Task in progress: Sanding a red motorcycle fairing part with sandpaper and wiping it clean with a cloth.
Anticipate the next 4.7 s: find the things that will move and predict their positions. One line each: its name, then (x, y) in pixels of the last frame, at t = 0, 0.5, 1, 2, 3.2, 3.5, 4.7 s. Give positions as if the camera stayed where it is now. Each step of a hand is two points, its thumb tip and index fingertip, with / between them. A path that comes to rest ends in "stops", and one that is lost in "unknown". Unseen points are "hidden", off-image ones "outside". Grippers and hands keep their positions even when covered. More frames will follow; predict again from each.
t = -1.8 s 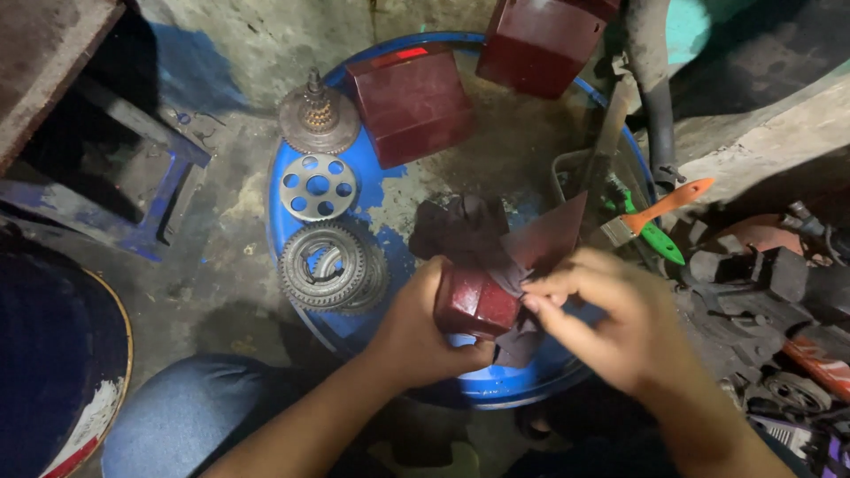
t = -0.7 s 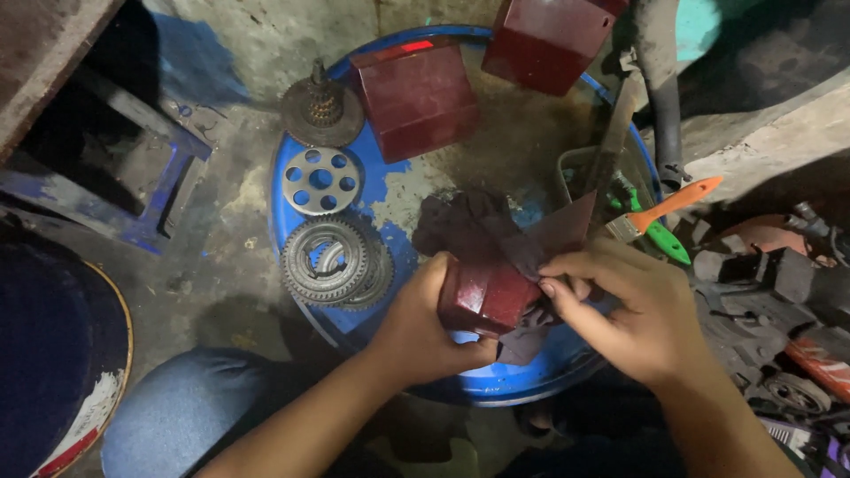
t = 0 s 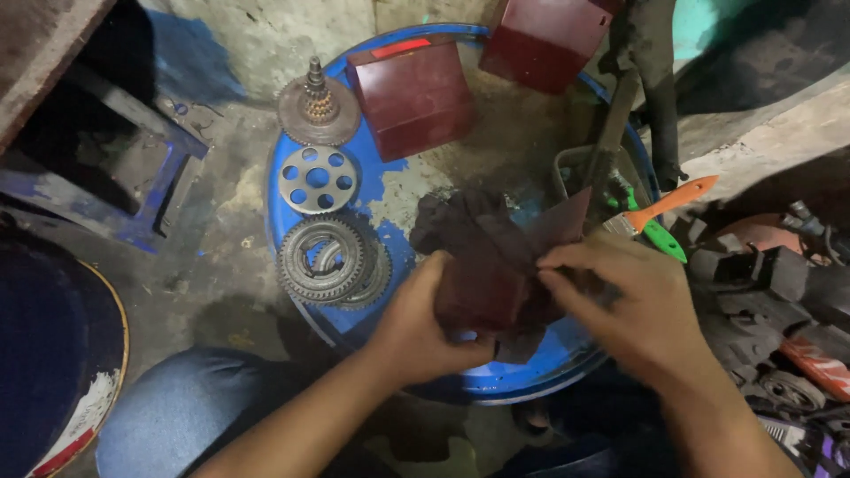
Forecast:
dark red motorcycle fairing part: (501, 278) (503, 280) (515, 277) (504, 287) (489, 300) (494, 303) (493, 287)
dark purple-grey cloth: (499, 239) (503, 241) (535, 215) (492, 244) (482, 247) (489, 250) (477, 270)
right hand: (547, 274)/(545, 266) (549, 274)/(547, 267) (584, 224)/(579, 218) (543, 272)/(538, 273) (507, 293)/(502, 294) (515, 278)/(512, 278) (500, 325)/(501, 326)

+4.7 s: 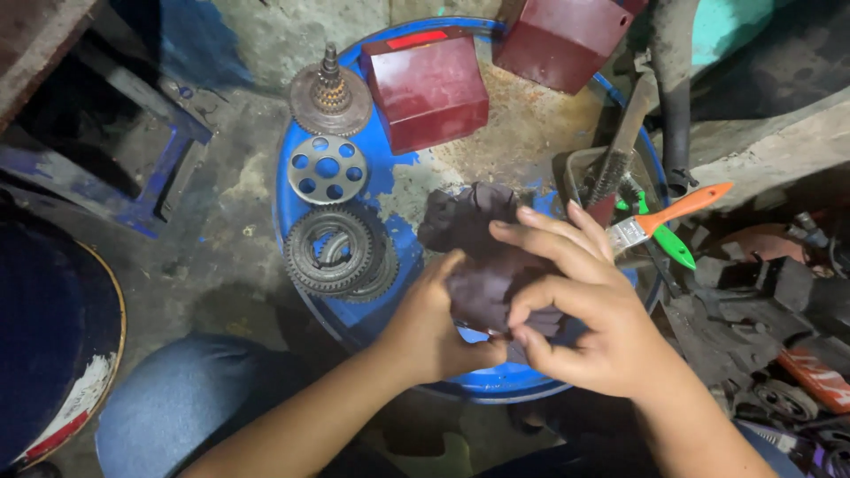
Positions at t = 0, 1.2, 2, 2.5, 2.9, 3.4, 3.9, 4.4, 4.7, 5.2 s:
dark red motorcycle fairing part: (505, 285) (509, 295) (491, 307) (491, 315) (495, 313) (489, 321) (490, 312) (492, 309) (493, 305) (489, 319)
dark purple-grey cloth: (491, 268) (501, 248) (503, 254) (504, 265) (505, 262) (499, 270) (501, 261) (498, 259) (497, 253) (496, 269)
right hand: (514, 325)/(514, 325) (548, 277)/(540, 281) (517, 297)/(519, 282) (520, 320)/(525, 314) (525, 306)/(525, 304) (526, 319)/(527, 320) (521, 306)/(525, 304) (522, 299)/(523, 300) (523, 289)/(526, 292) (519, 321)/(527, 322)

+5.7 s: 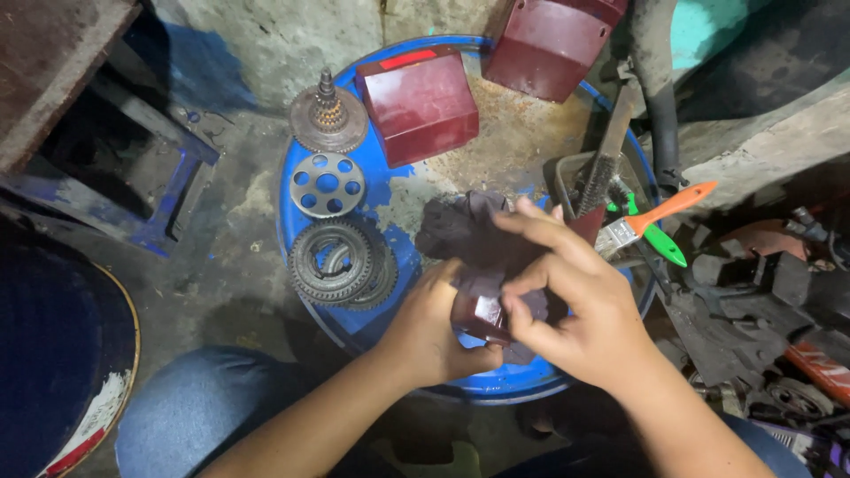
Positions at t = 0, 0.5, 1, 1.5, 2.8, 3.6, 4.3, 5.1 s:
left hand: (495, 346)/(479, 285) (493, 341)/(487, 280) (495, 343)/(484, 283) (499, 343)/(470, 300) (497, 344)/(471, 299) (497, 347)/(470, 299) (499, 344)/(484, 295) (503, 342)/(487, 286)
right hand: (506, 297)/(518, 302) (504, 297)/(511, 306) (501, 312)/(508, 316) (497, 321)/(509, 323) (506, 305)/(507, 308) (499, 321)/(503, 316) (519, 297)/(520, 297) (518, 290)/(519, 295)

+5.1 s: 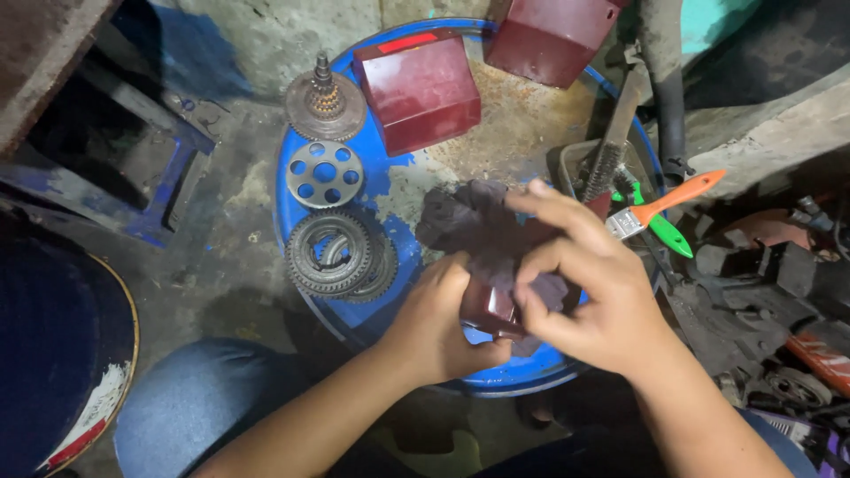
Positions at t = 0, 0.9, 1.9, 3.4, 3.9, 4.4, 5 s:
dark red motorcycle fairing part: (494, 299) (514, 280) (513, 275) (496, 266) (507, 253) (502, 263) (499, 261)
dark purple-grey cloth: (497, 250) (509, 234) (499, 239) (492, 242) (556, 218) (526, 221) (514, 225)
left hand: (506, 336)/(489, 279) (499, 338)/(470, 297) (499, 335)/(474, 290) (491, 326)/(482, 252) (494, 317)/(476, 265) (492, 320)/(479, 265) (498, 319)/(473, 270)
right hand: (522, 284)/(523, 289) (556, 246)/(558, 247) (553, 275)/(555, 277) (539, 363)/(481, 271) (570, 264)/(554, 175) (544, 326)/(516, 212) (532, 317)/(514, 209)

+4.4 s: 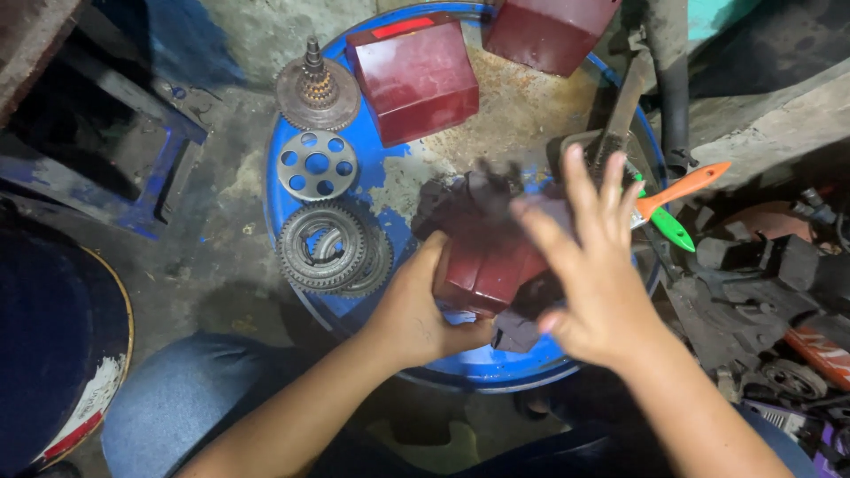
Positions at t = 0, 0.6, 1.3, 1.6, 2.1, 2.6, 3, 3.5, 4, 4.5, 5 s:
dark red motorcycle fairing part: (499, 258) (497, 256) (502, 241) (520, 240) (494, 260) (500, 256) (517, 243) (501, 237) (481, 225) (473, 258) (491, 285)
dark purple-grey cloth: (525, 215) (512, 219) (478, 225) (471, 249) (503, 208) (524, 219) (461, 248) (553, 241) (505, 244) (484, 264) (557, 219)
left hand: (489, 317)/(476, 260) (495, 316)/(470, 265) (486, 315)/(468, 265) (502, 329)/(481, 236) (492, 319)/(462, 270) (488, 317)/(467, 266) (499, 327)/(465, 273) (486, 308)/(468, 256) (476, 296)/(465, 249) (394, 245)/(433, 276) (419, 244)/(449, 302)
right hand: (543, 325)/(515, 205) (530, 316)/(512, 202) (474, 403)/(481, 240) (459, 409)/(443, 285) (510, 335)/(506, 204) (550, 335)/(534, 193) (491, 452)/(453, 301) (554, 278)/(576, 164) (477, 436)/(484, 300) (478, 394)/(494, 251) (597, 243)/(653, 151)

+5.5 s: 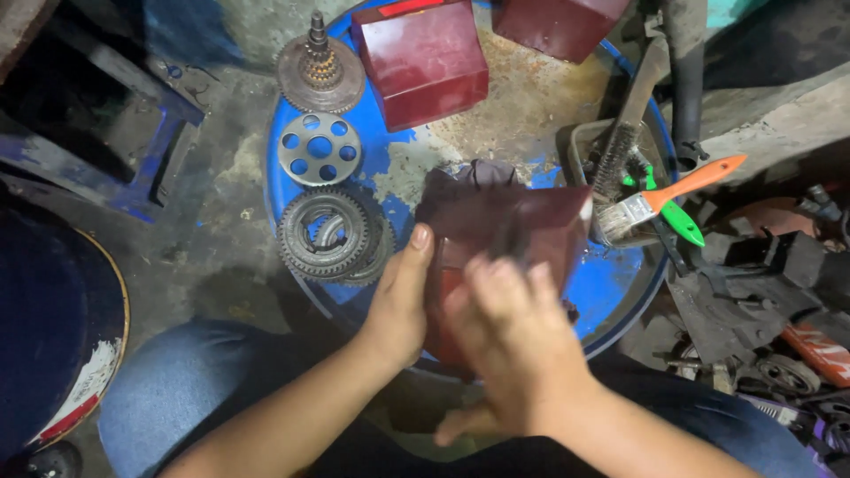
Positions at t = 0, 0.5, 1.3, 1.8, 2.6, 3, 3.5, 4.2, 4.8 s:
dark red motorcycle fairing part: (498, 259) (498, 278) (488, 237) (488, 265) (489, 276) (489, 265) (485, 246) (441, 197) (434, 191)
dark purple-grey cloth: (511, 252) (561, 189) (490, 267) (573, 319) (478, 173) (527, 226) (594, 298) (594, 298) (561, 276)
left hand: (419, 230)/(453, 278) (420, 224)/(473, 239) (371, 212)/(454, 210) (387, 213)/(471, 205) (388, 218)/(465, 200) (377, 199)/(451, 195) (362, 186)/(433, 174) (303, 169)/(381, 139) (290, 158)/(377, 127)
right hand: (451, 447)/(459, 294) (569, 266)/(577, 157) (425, 449)/(431, 321) (566, 247)/(569, 145) (548, 368)/(564, 207) (603, 289)/(612, 158) (665, 192)/(619, 137) (569, 301)/(588, 275) (632, 266)/(633, 277)

